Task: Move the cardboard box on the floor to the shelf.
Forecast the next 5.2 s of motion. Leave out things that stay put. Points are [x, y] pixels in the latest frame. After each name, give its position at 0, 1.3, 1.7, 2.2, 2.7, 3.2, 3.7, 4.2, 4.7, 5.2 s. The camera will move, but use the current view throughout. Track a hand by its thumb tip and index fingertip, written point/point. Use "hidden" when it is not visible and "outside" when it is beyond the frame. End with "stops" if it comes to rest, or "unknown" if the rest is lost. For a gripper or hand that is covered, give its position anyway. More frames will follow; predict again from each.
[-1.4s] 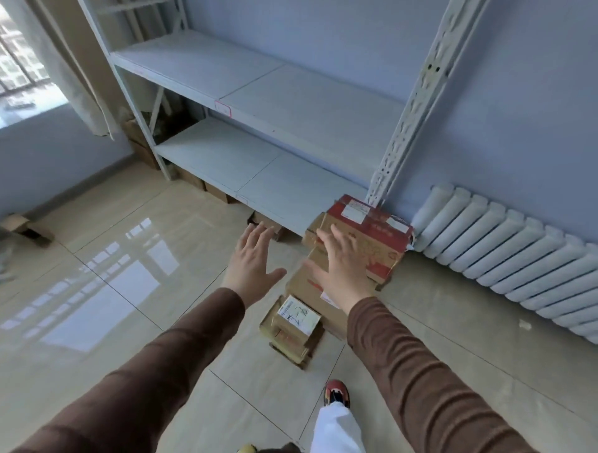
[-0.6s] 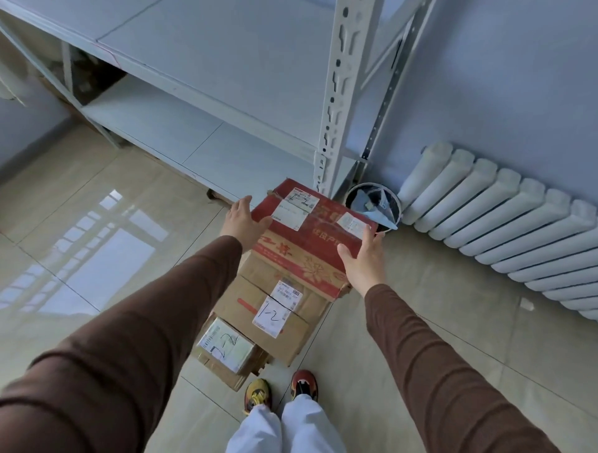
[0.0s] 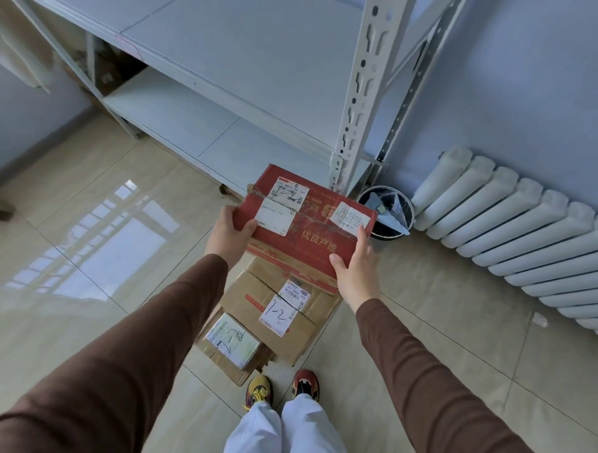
red and brown printed cardboard box: [305, 224] hidden hidden outside outside outside outside outside outside outside

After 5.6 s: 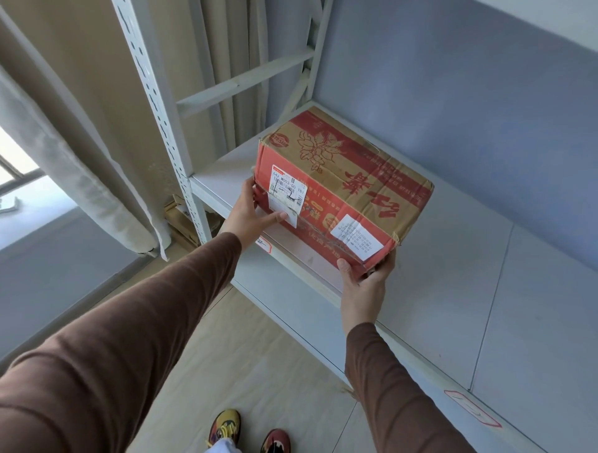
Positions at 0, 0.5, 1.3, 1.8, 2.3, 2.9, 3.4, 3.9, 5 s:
red and brown printed cardboard box: [338, 191] [341, 185] [327, 181] stops
left hand: [289, 213]/[265, 182] [296, 213]/[259, 175] outside/[356, 435] outside outside outside outside outside unknown
right hand: [340, 260]/[389, 244] [347, 261]/[399, 245] outside outside outside outside outside outside unknown

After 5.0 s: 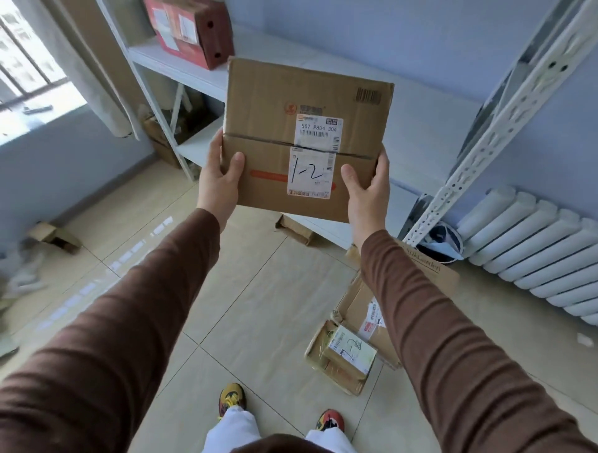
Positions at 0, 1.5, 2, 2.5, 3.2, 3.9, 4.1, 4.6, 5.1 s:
brown cardboard box labeled 1-2: [305, 140] [237, 54] [243, 44] [243, 39] [249, 32] [246, 38] stops
left hand: [239, 151]/[224, 130] [205, 77]/[197, 57] [216, 67]/[207, 48] [217, 69]/[209, 50] [227, 62]/[220, 50] [227, 69]/[214, 54] [230, 80]/[217, 64] [251, 135]/[246, 116] [312, 212]/[307, 192]
right hand: [345, 163]/[377, 146] [250, 87]/[270, 74] [256, 79]/[275, 65] [254, 78]/[278, 66] [262, 75]/[279, 61] [263, 76]/[288, 70] [263, 84]/[289, 79] [277, 138]/[305, 134] [345, 214]/[374, 213]

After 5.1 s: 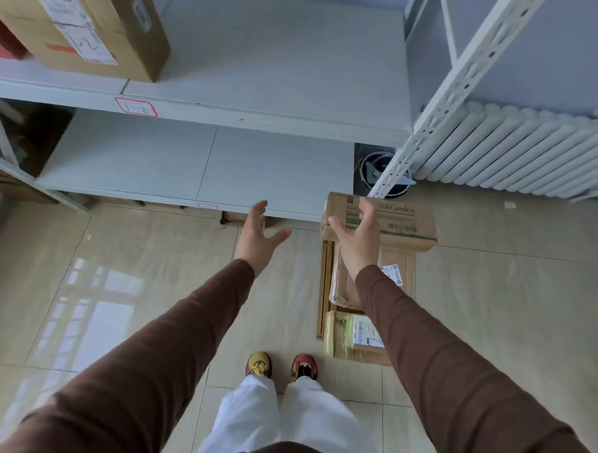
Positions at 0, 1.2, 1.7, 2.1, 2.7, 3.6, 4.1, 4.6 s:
small cardboard box labeled 2-2: hidden [379, 334] [377, 318] [345, 226] [196, 54] hidden hidden hidden
left hand: [290, 230]/[268, 204] [362, 335]/[343, 325] [355, 326]/[346, 311] [307, 246]/[287, 229] [56, 78]/outside unknown
right hand: [331, 217]/[359, 200] [390, 334]/[395, 326] [388, 318]/[388, 308] [366, 225]/[368, 196] [264, 128]/[303, 26] unknown

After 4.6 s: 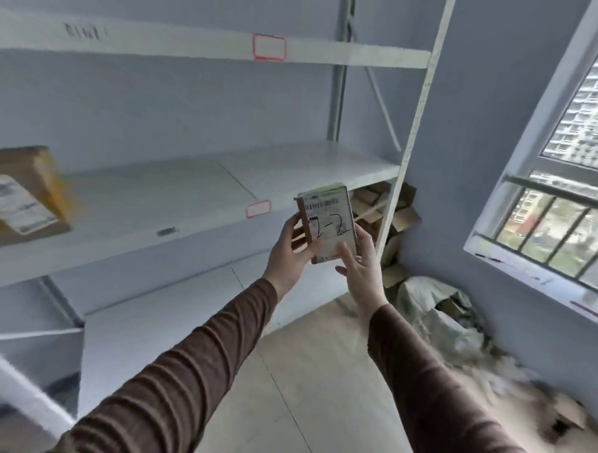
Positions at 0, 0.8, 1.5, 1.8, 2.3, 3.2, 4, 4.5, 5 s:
small cardboard box labeled 2-2: [329, 223] [147, 196] [129, 189] [129, 188] [129, 183] [126, 186] hidden hidden hidden
left hand: [323, 239]/[306, 215] [149, 221]/[130, 194] [134, 217]/[112, 193] [134, 216]/[109, 192] [133, 210]/[113, 187] [195, 240]/[179, 210] outside unknown
right hand: [342, 243]/[351, 224] [170, 219]/[174, 206] [153, 213]/[153, 199] [149, 213]/[160, 194] [146, 205]/[154, 191] [211, 232]/[236, 217] outside unknown

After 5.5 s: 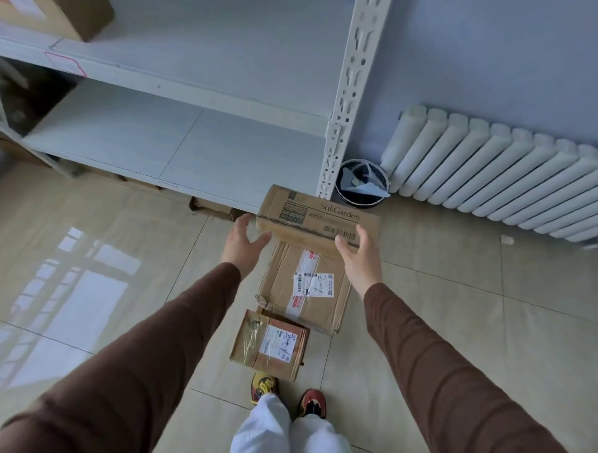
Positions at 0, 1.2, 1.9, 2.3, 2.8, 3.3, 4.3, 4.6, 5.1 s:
long SukGarden cardboard box: [319, 220] [299, 224] [62, 173] outside hidden hidden hidden hidden hidden
left hand: [269, 232]/[251, 215] [247, 203]/[237, 199] outside unknown
right hand: [338, 234]/[358, 224] [342, 228]/[368, 214] [94, 204]/[137, 152] outside unknown

